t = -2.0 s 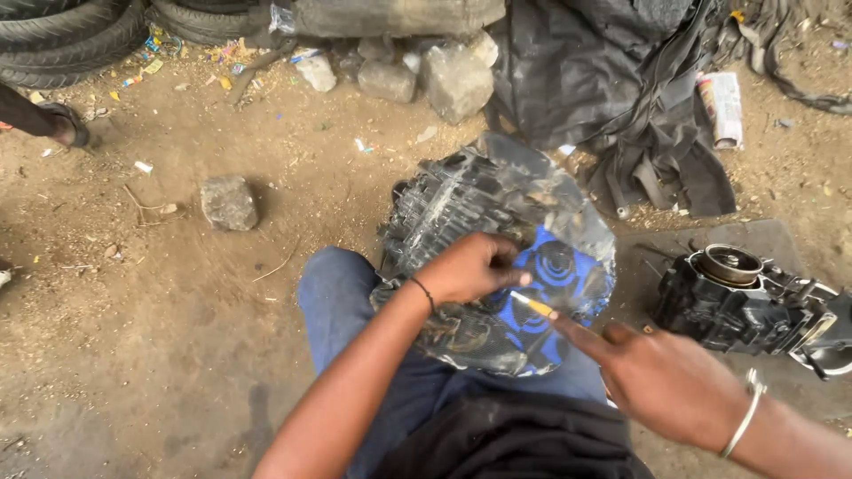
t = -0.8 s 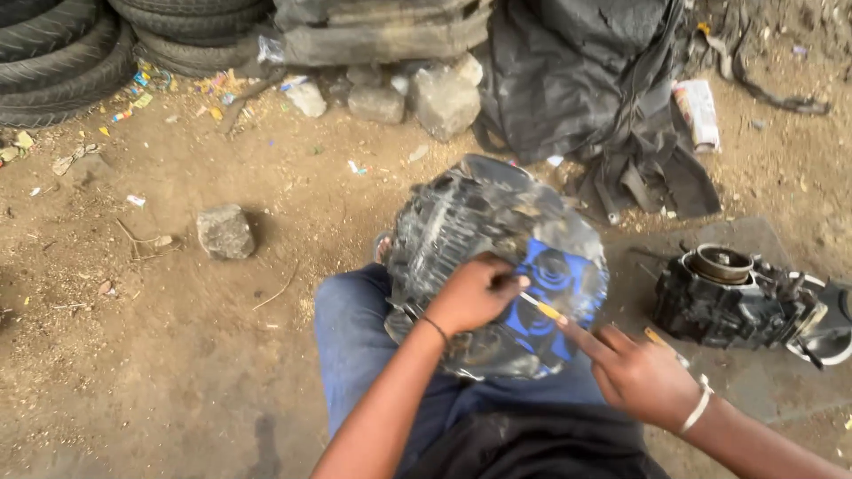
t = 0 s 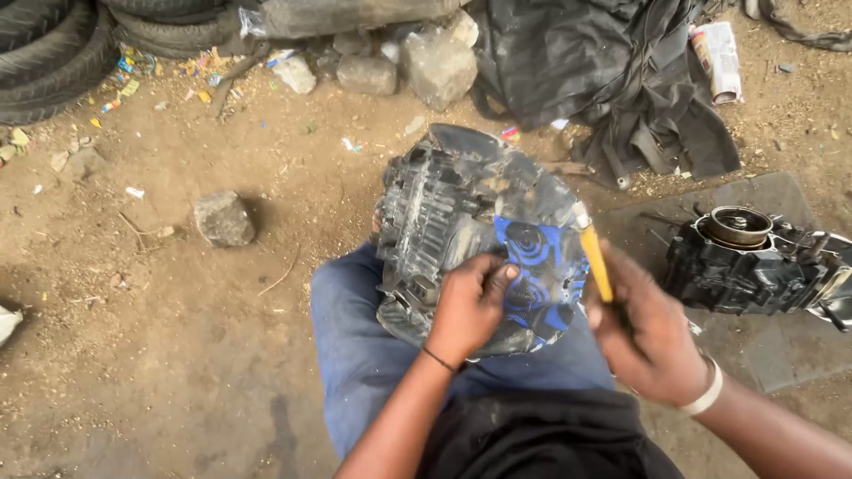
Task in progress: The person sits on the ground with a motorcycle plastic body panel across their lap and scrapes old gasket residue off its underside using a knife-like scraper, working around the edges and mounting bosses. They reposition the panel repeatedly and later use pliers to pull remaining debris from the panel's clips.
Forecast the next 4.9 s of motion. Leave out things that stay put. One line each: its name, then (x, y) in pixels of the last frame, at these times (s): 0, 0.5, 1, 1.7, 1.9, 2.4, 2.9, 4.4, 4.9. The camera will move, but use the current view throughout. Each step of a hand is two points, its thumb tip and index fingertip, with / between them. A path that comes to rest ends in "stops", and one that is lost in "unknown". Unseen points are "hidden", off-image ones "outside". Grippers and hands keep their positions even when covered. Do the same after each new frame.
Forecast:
black motorcycle seat with blue-patterned cover: (479, 237) (492, 233) (498, 237) (487, 236) (484, 236) (486, 239) (483, 242) (485, 228) (491, 228)
yellow utility knife: (596, 263) (582, 348) (592, 342) (560, 324) (570, 325) (574, 336) (574, 338) (601, 282) (447, 315)
left hand: (513, 269)/(507, 268) (527, 299)/(507, 281) (521, 284)/(505, 280) (514, 280)/(496, 284) (516, 276)/(502, 275) (518, 275)/(504, 277) (498, 327)/(484, 316) (486, 311)/(480, 309) (479, 327)/(481, 322)
right hand: (601, 297)/(609, 241) (631, 406)/(607, 352) (652, 378)/(611, 356) (619, 368)/(583, 322) (636, 362)/(585, 321) (592, 351)/(585, 322) (631, 386)/(607, 330) (619, 346)/(624, 304) (505, 348)/(501, 316)

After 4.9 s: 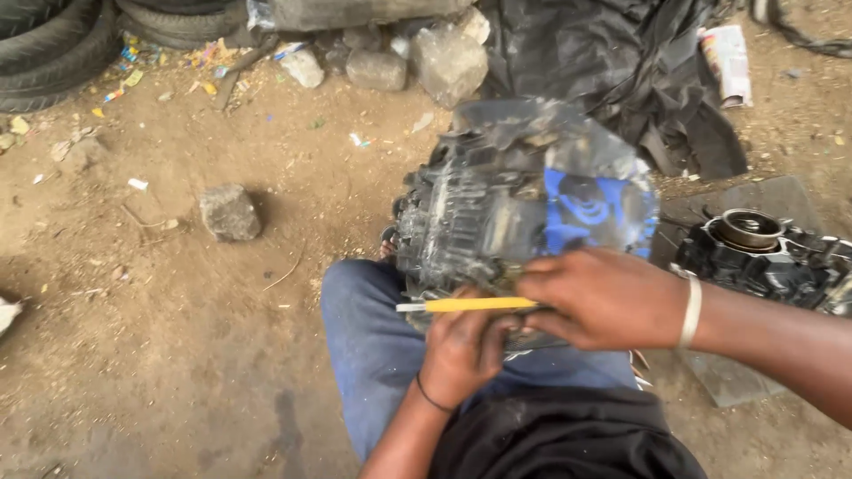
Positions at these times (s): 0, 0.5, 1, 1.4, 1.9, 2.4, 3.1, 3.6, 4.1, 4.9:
black motorcycle seat with blue-patterned cover: (516, 216) (472, 233) (503, 270) (470, 275) (475, 269) (476, 265) (475, 268) (468, 272) (473, 270) (459, 260)
yellow utility knife: (473, 305) (701, 335) (686, 294) (591, 345) (634, 302) (653, 280) (666, 287) (568, 298) (653, 256) (657, 225)
left hand: (506, 316)/(509, 311) (678, 361)/(689, 352) (665, 342)/(636, 327) (603, 367)/(596, 351) (628, 354)/(609, 359) (627, 334)/(613, 330) (629, 339)/(612, 325) (590, 336)/(592, 326) (637, 311)/(636, 311) (628, 259)/(611, 259)
right hand: (533, 336)/(528, 305) (696, 362)/(679, 328) (699, 317)/(680, 294) (628, 379)/(611, 356) (622, 350)/(614, 351) (628, 330)/(617, 336) (653, 326)/(648, 339) (605, 346)/(597, 307) (623, 316)/(618, 305) (657, 273)/(666, 253)

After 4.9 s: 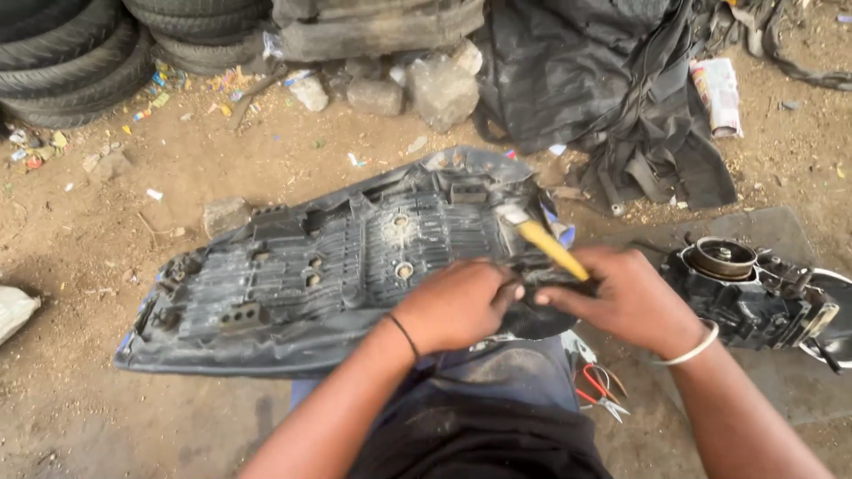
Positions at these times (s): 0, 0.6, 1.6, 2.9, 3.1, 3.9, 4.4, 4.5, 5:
black motorcycle seat with blue-patterned cover: (359, 263) (366, 278) (358, 265) (400, 261) (414, 272) (420, 272) (409, 267) (413, 270) (418, 265)
yellow utility knife: (550, 247) (531, 272) (485, 276) (408, 318) (455, 308) (439, 303) (507, 260) (514, 278) (409, 327)
left hand: (515, 277)/(510, 277) (521, 344)/(530, 324) (472, 319)/(478, 311) (435, 325)/(435, 321) (467, 322)/(470, 319) (459, 338)/(458, 330) (467, 310)/(466, 309) (470, 321)/(467, 320) (418, 367)/(425, 344)
right hand: (543, 293)/(561, 275) (525, 315)/(524, 320) (496, 315)/(510, 284) (455, 334)/(451, 310) (496, 328)/(482, 307) (481, 331)/(485, 318) (496, 307)/(493, 301) (496, 312)/(496, 306) (442, 354)/(439, 324)

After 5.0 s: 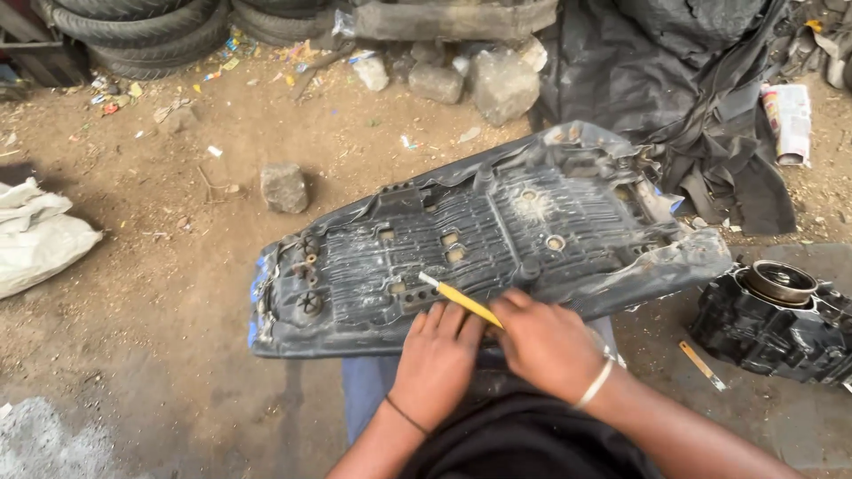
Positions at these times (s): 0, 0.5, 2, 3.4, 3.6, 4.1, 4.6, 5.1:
yellow utility knife: (466, 302) (515, 278) (466, 304) (496, 330) (495, 305) (541, 310) (549, 303) (561, 290)
left hand: (471, 342)/(479, 322) (489, 321)/(483, 303) (426, 340)/(410, 328) (486, 373)/(475, 336) (489, 357)/(477, 326) (476, 326)/(472, 321) (532, 359)/(517, 323) (563, 313)/(560, 289)
right hand: (497, 332)/(495, 304) (503, 315)/(506, 309) (455, 339)/(463, 325) (506, 350)/(498, 316) (519, 329)/(519, 313) (500, 322)/(500, 314) (577, 330)/(553, 297) (597, 301)/(585, 279)

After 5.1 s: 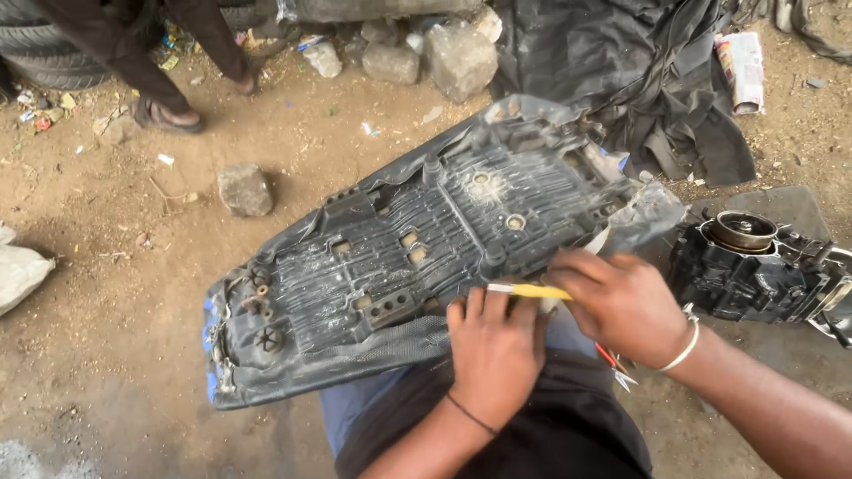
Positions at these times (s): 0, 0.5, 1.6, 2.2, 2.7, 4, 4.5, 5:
black motorcycle seat with blue-patterned cover: (439, 253) (474, 267) (493, 254) (490, 232) (503, 229) (508, 253) (495, 238) (508, 255)
yellow utility knife: (535, 290) (575, 374) (500, 427) (528, 285) (456, 304) (512, 367) (488, 339) (507, 384)
left hand: (539, 316)/(533, 292) (543, 364)/(555, 349) (443, 391)/(452, 368) (486, 333)/(474, 299) (449, 341)/(457, 319) (469, 395)/(469, 376) (442, 366)/(439, 360) (451, 418)/(441, 419)
right hand: (573, 298)/(558, 278) (610, 385)/(590, 361) (535, 421)/(488, 394) (530, 307)/(530, 283) (473, 323)/(485, 313) (489, 390)/(489, 382) (484, 359)/(470, 338) (480, 411)/(479, 403)

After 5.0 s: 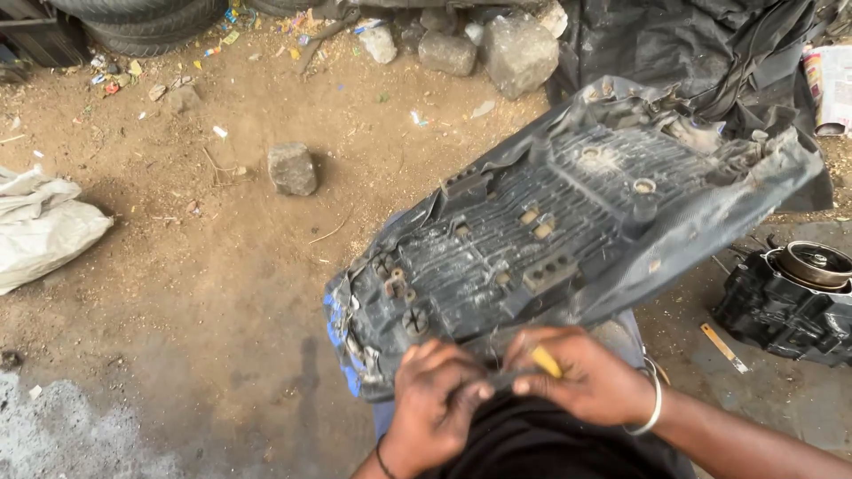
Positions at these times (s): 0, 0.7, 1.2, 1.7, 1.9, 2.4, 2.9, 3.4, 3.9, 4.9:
black motorcycle seat with blue-patterned cover: (562, 233) (551, 228) (546, 222) (532, 235) (540, 236) (530, 233) (484, 227) (496, 227) (504, 228) (518, 234)
yellow utility knife: (546, 361) (507, 413) (474, 365) (544, 414) (518, 381) (514, 390) (501, 322) (540, 333) (587, 323) (702, 353)
left hand: (489, 385)/(479, 384) (438, 377)/(441, 359) (447, 368)/(447, 364) (503, 428)/(499, 395) (476, 415)/(464, 372) (473, 386)/(476, 381) (442, 349)/(437, 346) (498, 363)/(496, 345) (513, 356)/(509, 353) (564, 420)/(558, 349)
right hand: (516, 382)/(516, 375) (524, 403)/(510, 346) (500, 364)/(475, 351) (570, 413)/(540, 392) (513, 418)/(514, 380) (526, 396)/(501, 378) (457, 343)/(464, 335) (522, 363)/(524, 329) (534, 350)/(532, 345) (651, 373)/(654, 351)

